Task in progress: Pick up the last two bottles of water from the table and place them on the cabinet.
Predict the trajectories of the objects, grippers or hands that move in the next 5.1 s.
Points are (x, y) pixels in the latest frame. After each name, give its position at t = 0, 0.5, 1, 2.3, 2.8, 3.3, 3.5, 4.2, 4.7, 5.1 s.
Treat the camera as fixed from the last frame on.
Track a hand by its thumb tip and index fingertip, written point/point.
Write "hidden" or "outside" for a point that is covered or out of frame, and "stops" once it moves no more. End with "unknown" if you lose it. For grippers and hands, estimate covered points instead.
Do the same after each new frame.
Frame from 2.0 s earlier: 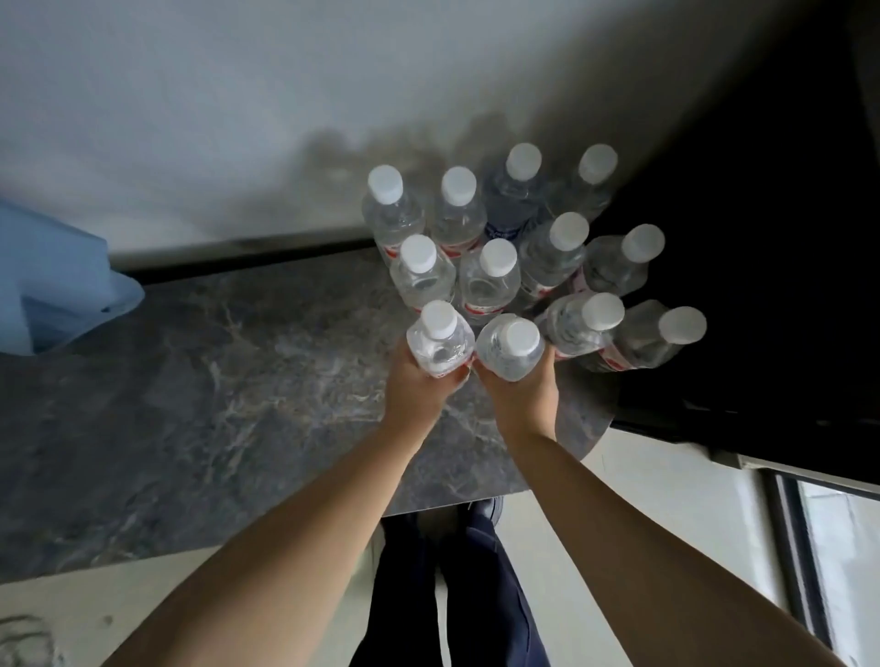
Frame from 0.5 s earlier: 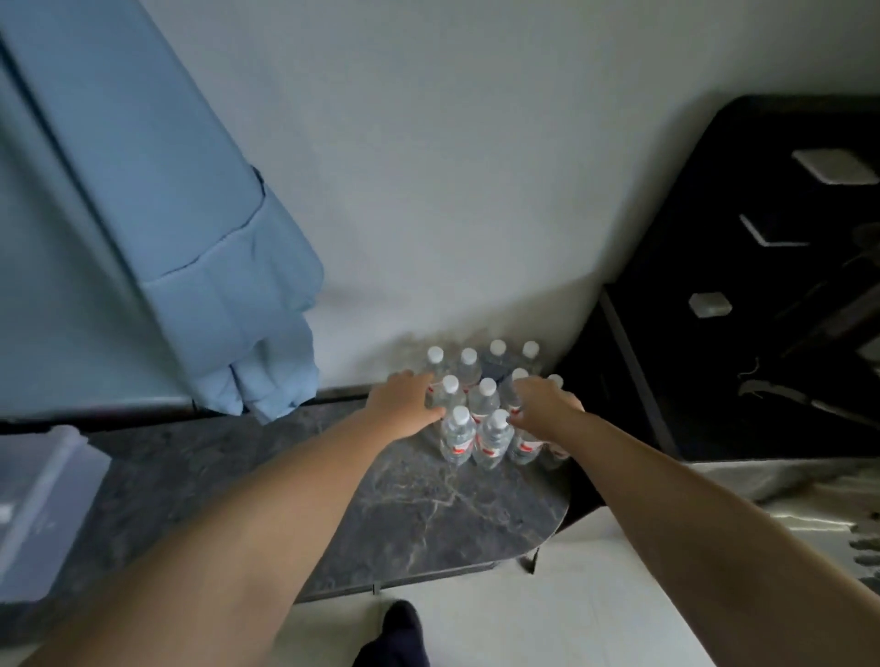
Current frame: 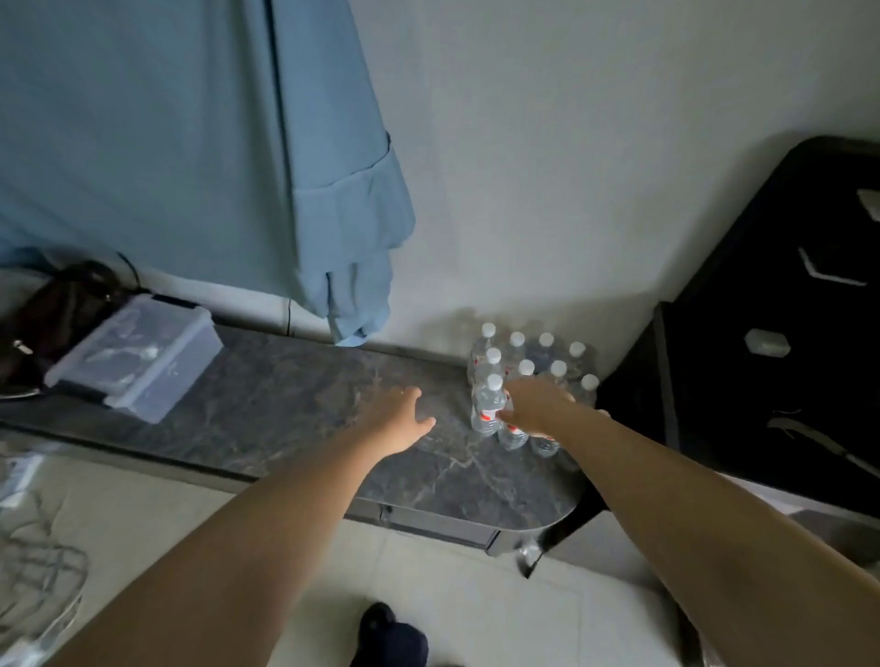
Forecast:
left hand: (434, 414)/(415, 388) (153, 531)/(131, 510) outside unknown
right hand: (497, 408)/(507, 398) (225, 479)/(239, 440) outside outside unknown

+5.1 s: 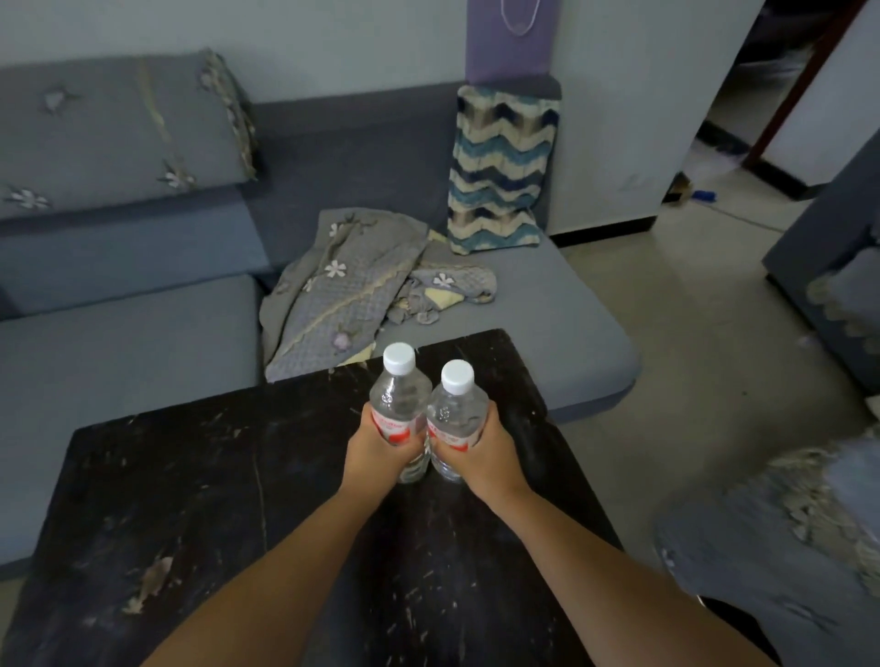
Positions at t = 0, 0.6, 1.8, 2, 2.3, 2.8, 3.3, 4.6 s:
clear water bottle with red label: (400, 415) (396, 634) hidden hidden hidden hidden hidden hidden
clear water bottle with red label: (455, 422) (500, 653) hidden hidden hidden hidden hidden hidden
left hand: (433, 427)/(399, 397) (425, 658)/(411, 582) unknown
right hand: (425, 440)/(460, 393) (458, 651)/(505, 587) unknown

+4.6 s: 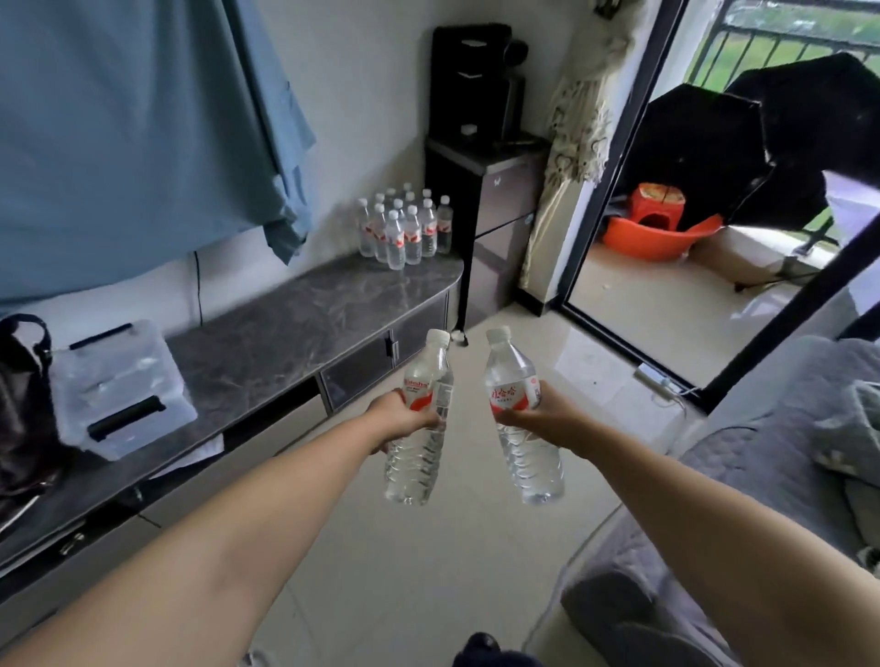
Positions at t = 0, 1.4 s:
clear water bottle with red label: (419, 418) (422, 222)
clear water bottle with red label: (521, 417) (467, 200)
left hand: (445, 419)/(429, 407) (435, 218)/(422, 225)
right hand: (492, 419)/(499, 405) (456, 203)/(458, 201)

